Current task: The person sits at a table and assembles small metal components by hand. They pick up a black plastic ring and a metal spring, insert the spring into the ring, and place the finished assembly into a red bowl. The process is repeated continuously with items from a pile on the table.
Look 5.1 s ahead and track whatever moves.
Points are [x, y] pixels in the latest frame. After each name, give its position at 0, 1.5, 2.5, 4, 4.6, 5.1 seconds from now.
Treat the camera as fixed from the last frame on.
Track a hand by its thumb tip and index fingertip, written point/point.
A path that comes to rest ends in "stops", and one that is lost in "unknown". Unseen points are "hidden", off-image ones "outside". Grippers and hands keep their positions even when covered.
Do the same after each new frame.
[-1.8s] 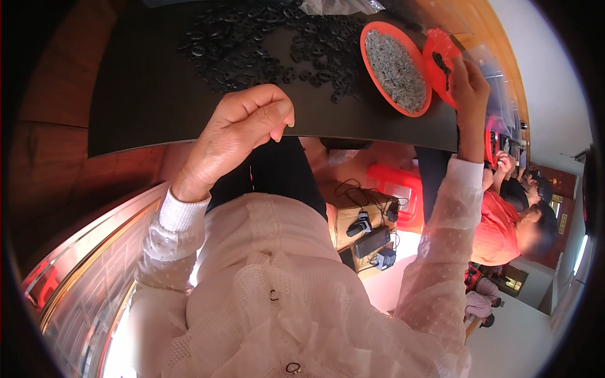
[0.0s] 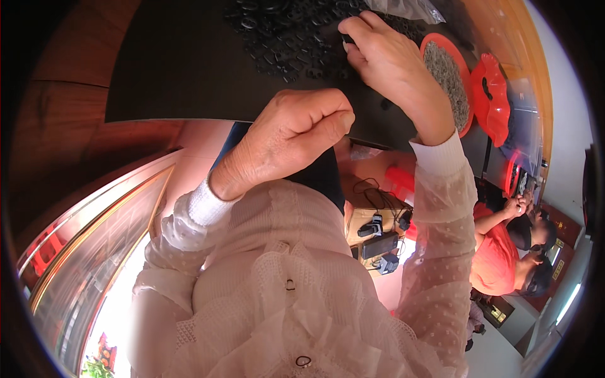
small black plastic ring insert: [347, 39] [351, 68] [343, 95] [336, 113] stops
left hand: [347, 120]/[342, 126] [346, 100]/[344, 118] [337, 74]/[339, 105] [335, 102]/[336, 112] [329, 105]/[334, 115] [328, 108]/[334, 119]
right hand: [354, 47]/[356, 38] [360, 76]/[358, 67] [342, 102]/[342, 85] [341, 111]/[356, 121] [454, 81]/[459, 79] [450, 84]/[452, 84]

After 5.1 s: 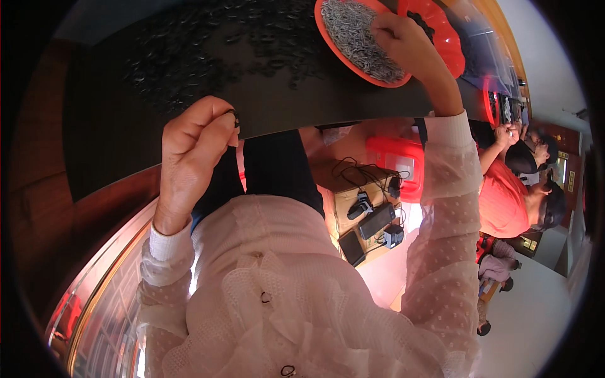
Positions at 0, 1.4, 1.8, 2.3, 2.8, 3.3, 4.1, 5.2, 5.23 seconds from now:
small black plastic ring insert: [235, 119] [231, 106] [231, 102] [231, 102] [231, 102] [230, 105] [226, 109] [234, 109] [234, 109]
left hand: [227, 118]/[237, 126] [221, 103]/[236, 111] [220, 100]/[236, 109] [221, 99]/[237, 108] [222, 102]/[236, 111] [223, 102]/[234, 114] [218, 109]/[230, 120] [223, 109]/[235, 117] [223, 109]/[235, 117]
right hand: [372, 32]/[376, 32] [309, 36]/[320, 45] [219, 82]/[246, 88] [219, 83]/[247, 87] [226, 88]/[242, 87] [227, 95]/[244, 94] [231, 97]/[242, 89] [240, 38]/[239, 30] [237, 37]/[236, 30]

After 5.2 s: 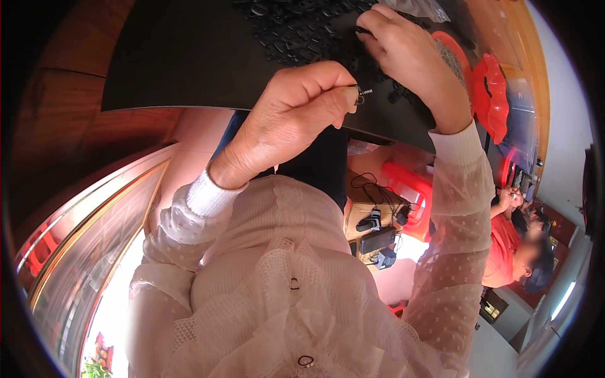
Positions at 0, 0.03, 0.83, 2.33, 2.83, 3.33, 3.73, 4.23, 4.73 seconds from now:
black oval plastic ring housing: [363, 30] [362, 30] [348, 66] [372, 87] [364, 87] [361, 84] [365, 79] [363, 89] [362, 95]
left hand: [352, 92]/[352, 104] [352, 92]/[353, 104] [347, 90]/[356, 105] [344, 90]/[349, 105] [357, 89]/[358, 99] [344, 79]/[351, 93] [339, 78]/[346, 88] [348, 75]/[350, 95] [354, 87]/[352, 106]
right hand: [369, 35]/[372, 28] [368, 34]/[371, 27] [357, 70]/[343, 71] [378, 79]/[365, 102] [369, 78]/[369, 104] [367, 79]/[365, 96] [346, 95]/[370, 78] [352, 106]/[370, 83] [343, 120]/[363, 86]

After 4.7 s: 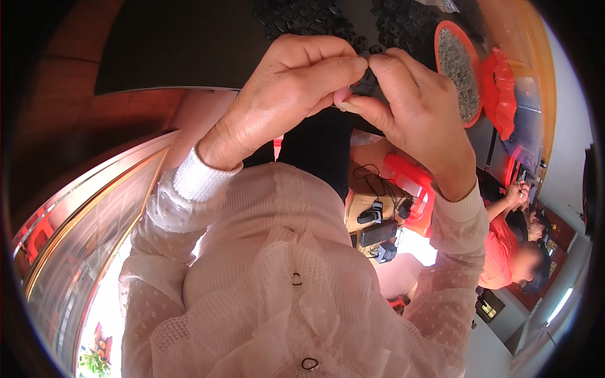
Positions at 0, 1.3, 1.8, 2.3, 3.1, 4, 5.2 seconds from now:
black oval plastic ring housing: [369, 76] [363, 91] [366, 96] hidden hidden hidden hidden
left hand: [360, 66]/[358, 87] [342, 95]/[357, 88] [362, 86]/[344, 106] [360, 85]/[341, 105] [344, 93]/[324, 109] [362, 100]/[343, 101] [362, 103]/[341, 106]
right hand: [347, 103]/[370, 67] [343, 121]/[379, 93] [354, 107]/[377, 104] [518, 89]/[510, 91] [363, 1]/outside [395, 29]/[394, 19] [365, 50]/[374, 40]

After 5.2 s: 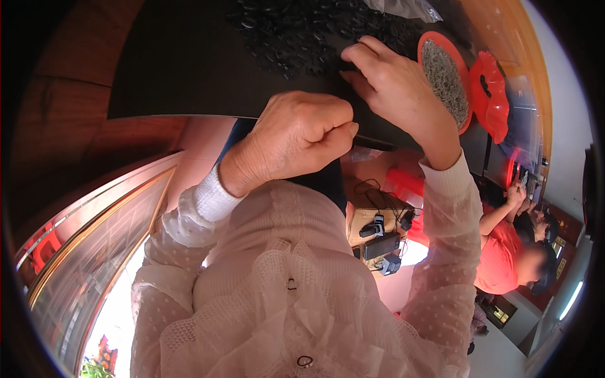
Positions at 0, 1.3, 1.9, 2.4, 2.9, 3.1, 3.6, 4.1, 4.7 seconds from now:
small black plastic ring insert: [348, 66] hidden [348, 110] [345, 108] stops
left hand: [348, 126]/[329, 130] [334, 110]/[332, 117] [334, 111]/[335, 117] [330, 109]/[331, 116] [330, 108]/[331, 115] [329, 110]/[330, 116] [330, 110]/[332, 116] [330, 108]/[332, 115] [333, 105]/[336, 113]
right hand: [351, 74]/[359, 63] [347, 107]/[356, 111] [438, 78]/[443, 75] [451, 85]/[448, 83] [451, 84]/[449, 86] [451, 85]/[450, 82] [443, 87]/[444, 82] [445, 88]/[445, 85] [451, 81]/[452, 80]

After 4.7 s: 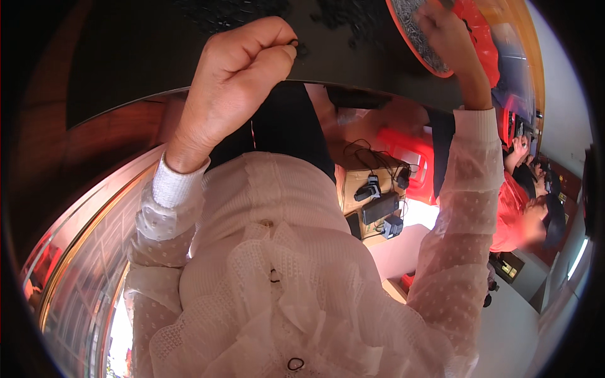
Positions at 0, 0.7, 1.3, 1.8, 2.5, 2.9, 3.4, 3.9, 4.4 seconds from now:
small metal spring: hidden hidden [293, 35] hidden hidden [304, 45] [304, 45] [301, 43] hidden
black oval plastic ring housing: hidden hidden hidden hidden hidden hidden outside [324, 34] [311, 44]
right hand: [427, 20]/[429, 18] [426, 15]/[425, 21] [299, 23]/[302, 34] [293, 26]/[303, 37] [294, 36]/[307, 41] outside outside [321, 19]/[338, 46] [303, 30]/[335, 50]

